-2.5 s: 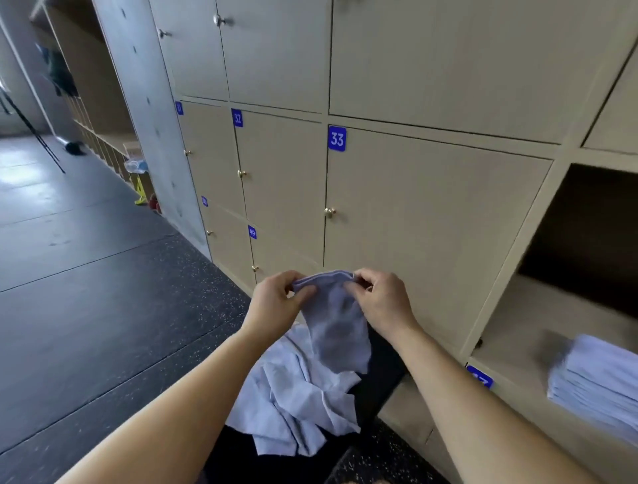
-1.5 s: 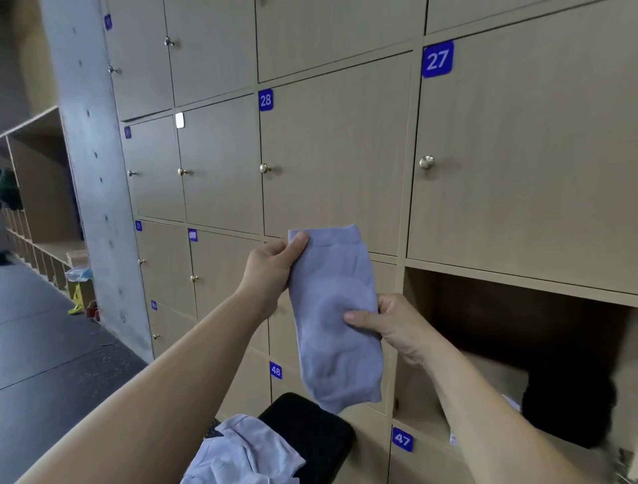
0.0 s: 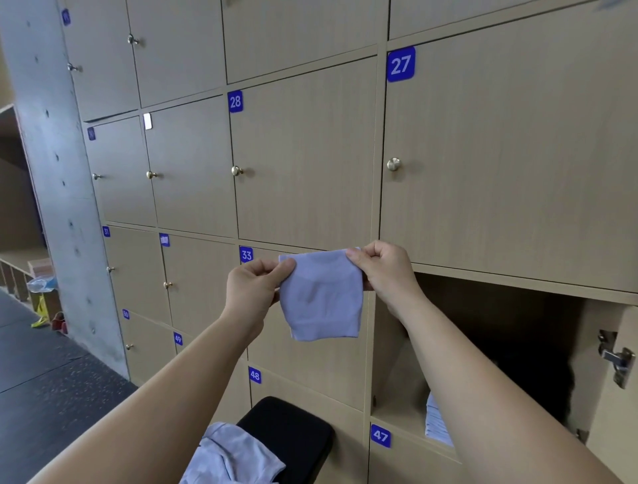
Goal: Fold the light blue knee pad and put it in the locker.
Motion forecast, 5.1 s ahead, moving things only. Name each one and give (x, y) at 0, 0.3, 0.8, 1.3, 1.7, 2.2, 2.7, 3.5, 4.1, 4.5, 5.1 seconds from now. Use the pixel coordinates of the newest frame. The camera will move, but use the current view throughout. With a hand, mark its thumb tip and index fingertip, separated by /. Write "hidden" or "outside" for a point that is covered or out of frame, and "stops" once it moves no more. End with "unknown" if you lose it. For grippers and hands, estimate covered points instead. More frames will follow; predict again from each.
light blue knee pad: (321, 294) (328, 325) (336, 349) (384, 396) (415, 430) (452, 406) (460, 395) (460, 401) (459, 394) stops
left hand: (292, 262)/(290, 274) (305, 290)/(288, 286) (328, 316)/(312, 339) (361, 361)/(360, 391) (387, 397)/(375, 423) (425, 391)/(421, 403) (441, 379)/(439, 386) (439, 402)/(440, 383) (437, 384)/(427, 365) (380, 381)/(369, 353) outside/(202, 463)
right hand: (347, 248)/(355, 261) (345, 278)/(358, 287) (346, 353)/(350, 352) (399, 388)/(395, 395) (444, 421)/(460, 454) (479, 406)/(488, 421) (482, 391)/(483, 400) (470, 410)/(481, 394) (485, 402)/(491, 391) (429, 384)/(439, 365) (277, 472)/(286, 429)

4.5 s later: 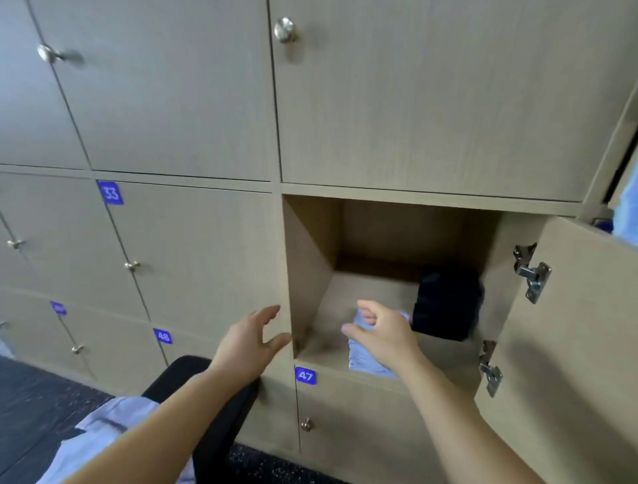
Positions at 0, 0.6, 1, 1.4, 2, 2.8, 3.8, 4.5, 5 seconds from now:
light blue knee pad: hidden hidden outside outside outside (76, 380) (116, 322) (140, 257) (171, 306)
left hand: (289, 333)/(277, 301) outside/(44, 482) outside outside/(56, 475) (69, 480)/(66, 455) (30, 308)/(39, 334) (72, 274)/(89, 282) (80, 206)/(83, 227) (142, 254)/(139, 261)
right hand: (345, 326)/(357, 303) (155, 469)/(171, 410) outside/(126, 460) (79, 476)/(95, 464) (75, 460)/(81, 466) (118, 297)/(120, 303) (175, 274)/(169, 273) (189, 185)/(199, 200) (172, 244)/(221, 215)

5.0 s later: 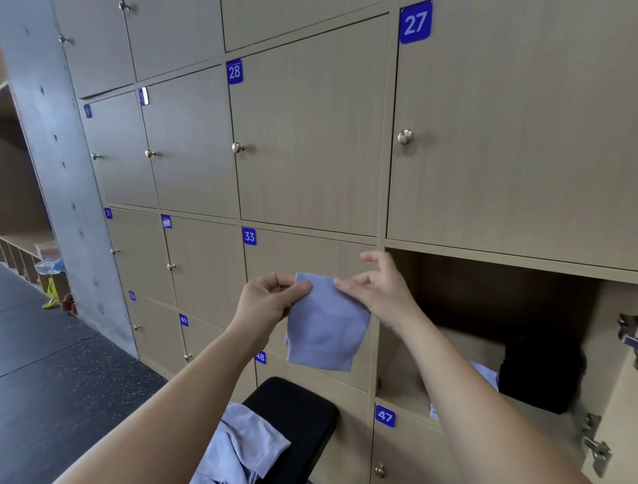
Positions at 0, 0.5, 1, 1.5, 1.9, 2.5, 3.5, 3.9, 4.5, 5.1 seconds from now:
light blue knee pad: (326, 322) (339, 323) (384, 356) (422, 405) (454, 389) (464, 381) (465, 388) (471, 376) stops
left hand: (308, 285)/(302, 289) (324, 301)/(325, 321) (358, 321)/(365, 343) (397, 379)/(398, 398) (434, 360)/(424, 381) (450, 358)/(443, 369) (439, 386)/(443, 367) (434, 362)/(424, 346) (284, 428)/(280, 407) (212, 454)/(202, 442)
right hand: (332, 280)/(354, 263) (360, 296)/(375, 316) (417, 329)/(432, 361) (453, 389)/(469, 412) (483, 384)/(498, 401) (490, 373)/(496, 384) (492, 400)/(488, 378) (479, 372)/(490, 353) (332, 416)/(337, 383) (255, 449)/(257, 437)

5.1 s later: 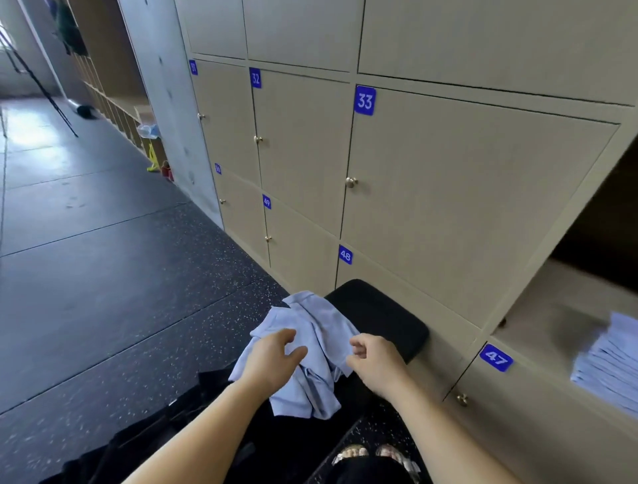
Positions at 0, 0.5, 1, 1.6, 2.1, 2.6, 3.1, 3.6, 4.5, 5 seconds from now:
light blue knee pad: (329, 327) (329, 327) (327, 328) (341, 303) (407, 281) (537, 275) outside outside outside outside
left hand: (304, 347)/(293, 330) (300, 304)/(287, 305) (297, 307)/(294, 309) (313, 276)/(316, 280) (366, 226)/(373, 235) (451, 167)/(465, 188) (608, 167)/(583, 142) (510, 164)/(555, 180) (631, 272)/(587, 274) (628, 263)/(556, 285)
right hand: (351, 356)/(351, 342) (328, 305)/(331, 294) (316, 294)/(319, 296) (345, 267)/(345, 274) (424, 233)/(423, 236) (562, 189)/(569, 194) outside outside (609, 273)/(620, 297) outside

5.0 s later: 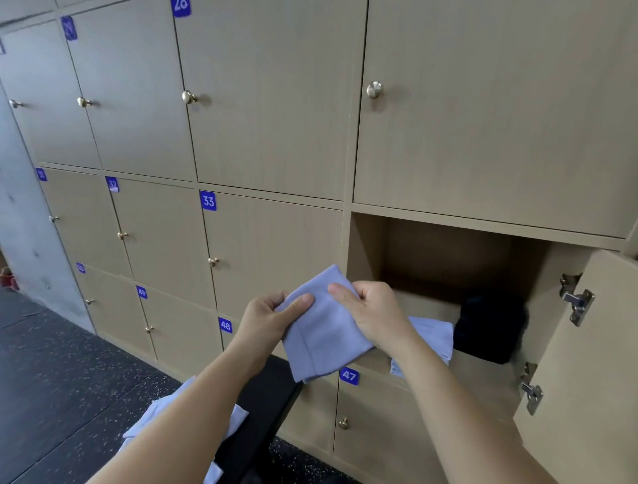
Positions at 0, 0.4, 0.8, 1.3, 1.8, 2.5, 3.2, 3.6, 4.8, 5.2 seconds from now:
light blue knee pad: (324, 324) (347, 327) (382, 361) (411, 376) (425, 330) stops
left hand: (315, 294)/(305, 312) (324, 303)/(320, 335) (352, 323)/(341, 357) (392, 347)/(385, 363) (409, 314)/(407, 318) (410, 326)/(412, 312) (407, 330)/(405, 315) (390, 322)/(381, 296) (150, 451)/(143, 425) (145, 429)/(132, 418)
right hand: (328, 285)/(357, 311) (371, 293)/(385, 327) (423, 338)/(434, 373) (444, 364)/(445, 383) (450, 320)/(452, 330) (444, 341)/(443, 321) (454, 343)/(455, 323) (428, 328)/(444, 304) (189, 441)/(195, 422) (172, 410)/(173, 404)

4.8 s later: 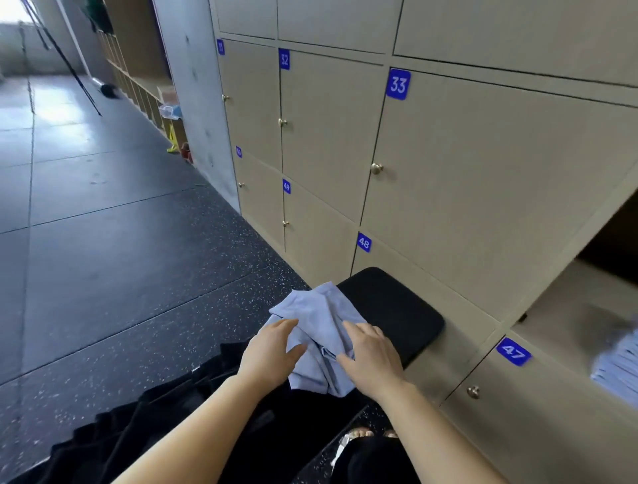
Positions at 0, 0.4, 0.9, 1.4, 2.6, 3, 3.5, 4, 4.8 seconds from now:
light blue knee pad: (317, 327) (317, 327) (307, 330) (325, 300) (486, 284) (525, 258) outside outside (620, 302)
left hand: (303, 341)/(296, 313) (291, 315)/(279, 300) (290, 308)/(273, 300) (301, 276)/(291, 282) (505, 207)/(470, 253) (517, 183)/(492, 222) outside outside/(600, 121) outside/(598, 281)
right hand: (339, 349)/(344, 332) (315, 308)/(315, 302) (309, 295)/(306, 286) (336, 271)/(344, 277) (535, 243)/(525, 239) (604, 237)/(613, 243) outside outside outside

